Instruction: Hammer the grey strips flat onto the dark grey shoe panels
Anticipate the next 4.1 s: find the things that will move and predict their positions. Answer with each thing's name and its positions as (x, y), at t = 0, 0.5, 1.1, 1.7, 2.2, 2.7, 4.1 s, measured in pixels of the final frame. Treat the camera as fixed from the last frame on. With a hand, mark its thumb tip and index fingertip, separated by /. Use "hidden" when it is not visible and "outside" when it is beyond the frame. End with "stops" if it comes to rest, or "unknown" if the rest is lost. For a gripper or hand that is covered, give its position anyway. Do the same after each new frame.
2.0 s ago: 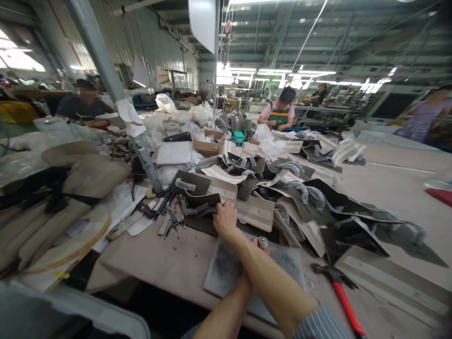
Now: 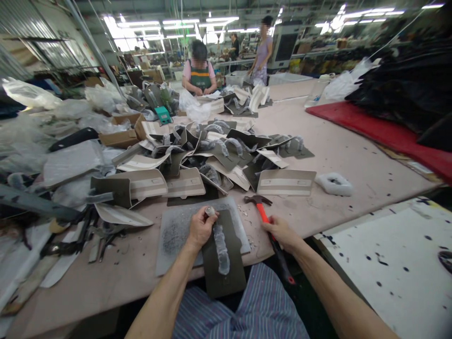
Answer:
red and black claw hammer: (270, 231) (251, 226) (256, 220) (264, 229) (264, 229) (264, 225) (257, 218)
metal punch tool: (210, 213) (213, 214) (213, 216) (200, 209) (195, 205) (203, 212) (209, 215)
left hand: (216, 216)/(215, 213) (217, 220)/(219, 219) (217, 221)/(219, 217) (212, 212)/(208, 212) (206, 205)/(202, 202) (210, 213)/(208, 210) (213, 221)/(215, 217)
right hand: (263, 225)/(266, 225) (245, 223)/(251, 230) (250, 221)/(254, 230) (217, 263)/(214, 259) (210, 238)/(214, 224) (257, 220)/(261, 217) (254, 222)/(258, 228)

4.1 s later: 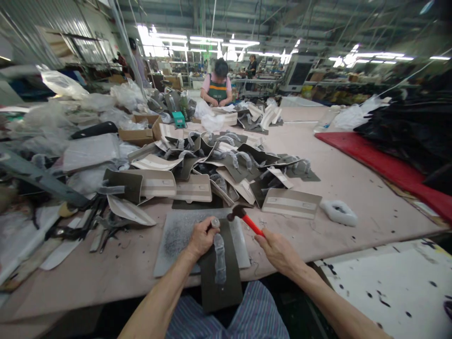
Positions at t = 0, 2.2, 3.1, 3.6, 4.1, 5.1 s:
red and black claw hammer: (261, 234) (274, 245) (274, 245) (274, 245) (275, 244) (246, 233)
metal punch tool: (214, 223) hidden (207, 212) (209, 213) (214, 216) (215, 220)
dark grey panel with wrapped strip: (130, 212) (214, 230) (217, 254) stops
right hand: (258, 238)/(261, 244) (226, 250)/(222, 245) (211, 254)/(209, 239) (211, 256)/(209, 243) (269, 245)/(272, 242) (246, 224)/(251, 233)

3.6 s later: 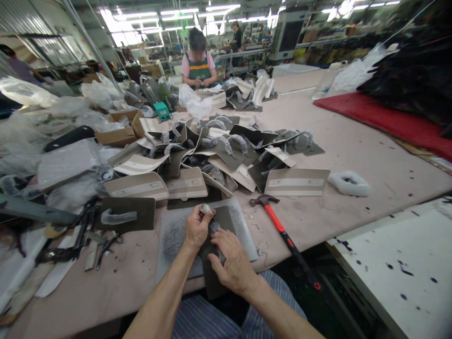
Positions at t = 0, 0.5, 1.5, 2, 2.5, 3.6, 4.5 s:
red and black claw hammer: (281, 230) (281, 230) (245, 230) (275, 226) (283, 241) (279, 232) (251, 233)
metal punch tool: (205, 209) (210, 212) (212, 216) (211, 214) (168, 196) (206, 215) (213, 220)
dark grey panel with wrapped strip: (220, 251) (222, 254) (222, 254) (222, 254) (220, 255) (226, 259) (226, 259)
left hand: (212, 212)/(211, 211) (214, 217)/(216, 214) (215, 220)/(217, 213) (215, 220)/(216, 215) (185, 200)/(180, 197) (214, 218)/(211, 215) (216, 225)/(219, 223)
right hand: (213, 258)/(209, 244) (276, 232)/(279, 229) (245, 220)/(252, 228) (269, 232)/(265, 225) (224, 238)/(222, 236) (269, 227)/(275, 223) (249, 225)/(253, 232)

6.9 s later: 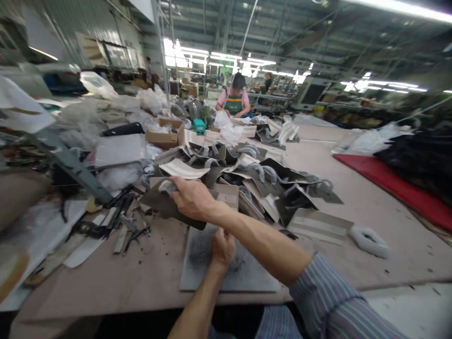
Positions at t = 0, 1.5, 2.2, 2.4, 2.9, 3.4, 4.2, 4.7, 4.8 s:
red and black claw hammer: hidden (307, 274) (360, 224) (299, 261) (321, 269) (321, 269) (309, 265) (309, 271) (311, 273)
metal punch tool: (226, 233) (241, 235) (244, 236) (245, 239) (245, 237) (223, 212) (238, 231) (241, 232) (243, 235)
dark grey panel with wrapped strip: (173, 201) (256, 284) (256, 284) (256, 284) (256, 284) (249, 266) (250, 281) stops
left hand: (235, 230)/(234, 229) (247, 242)/(245, 235) (247, 243)/(248, 240) (247, 244)/(249, 238) (249, 244)/(249, 231) (236, 215)/(228, 213) (246, 235)/(242, 231) (249, 237)/(245, 233) (250, 240)/(247, 236)
right hand: (176, 195)/(175, 186) (303, 278)/(304, 279) (338, 241)/(328, 247) (295, 257)/(298, 265) (284, 269)/(272, 251) (262, 264)/(259, 260) (294, 261)/(294, 254) (297, 269)/(301, 271) (296, 268)/(300, 271)

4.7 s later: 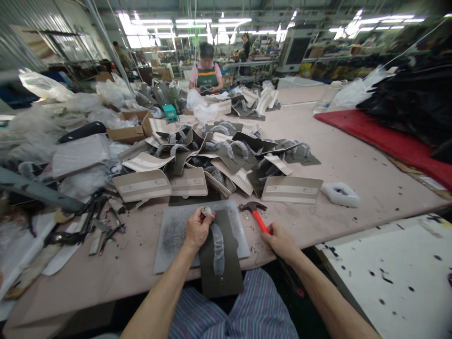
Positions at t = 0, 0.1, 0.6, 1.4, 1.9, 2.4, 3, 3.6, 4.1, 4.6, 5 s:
red and black claw hammer: (268, 234) (266, 236) (252, 206) (268, 228) (271, 231) (273, 234) (273, 234) (273, 234) (273, 234) (271, 232) (260, 229)
metal punch tool: (206, 212) (208, 215) (212, 217) (211, 216) (190, 213) (191, 212) (192, 211) (187, 206) (199, 206) (203, 206) (207, 209)
dark grey panel with wrapped strip: (220, 252) (220, 252) (220, 252) (220, 252) (228, 229) hidden hidden hidden hidden hidden hidden
dark grey panel with wrapped strip: (292, 190) (292, 190) (292, 190) (292, 190) (292, 190) (292, 190) (257, 174) (214, 242) (213, 247) stops
left hand: (213, 215)/(211, 212) (215, 218)/(213, 214) (215, 221)/(216, 217) (216, 221)/(216, 218) (196, 213)/(195, 215) unknown
right hand: (263, 234)/(265, 235) (259, 233)/(262, 235) (248, 210)/(250, 215) (254, 230)/(254, 222) (233, 213)/(228, 208) unknown

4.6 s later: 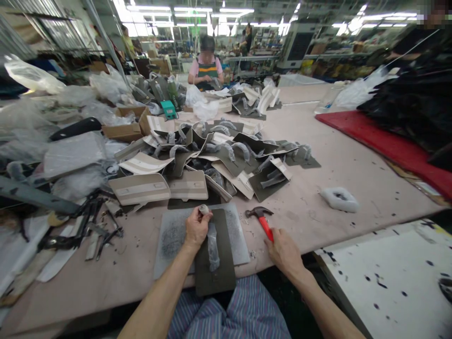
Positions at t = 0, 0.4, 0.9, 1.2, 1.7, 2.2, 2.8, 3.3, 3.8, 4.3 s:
red and black claw hammer: (271, 236) (262, 237) (254, 191) (243, 219) (268, 238) (268, 238) (268, 238) (265, 239) (246, 229) (242, 238)
metal punch tool: (203, 210) (207, 214) (208, 214) (210, 213) (208, 215) (166, 194) (200, 216) (205, 218) (207, 220) (208, 224)
dark grey panel with wrapped strip: (213, 251) (213, 251) (213, 251) (213, 251) (212, 254) (220, 248) (216, 259) stops
left hand: (211, 212)/(207, 209) (212, 218)/(213, 214) (212, 219)/(214, 215) (212, 219)/(214, 214) (213, 220)/(212, 216) (183, 198)/(179, 195) (207, 218)/(205, 215) (210, 223)/(211, 220) (210, 226)/(212, 223) (210, 227)/(213, 223)
right hand: (269, 238)/(269, 235) (256, 231)/(257, 240) (242, 202)/(243, 207) (237, 224)/(242, 229) (231, 243)/(220, 230) (219, 235)/(219, 230) (231, 235)/(235, 224) (261, 238)/(265, 240) (242, 231)/(245, 236) (241, 235)/(245, 241)

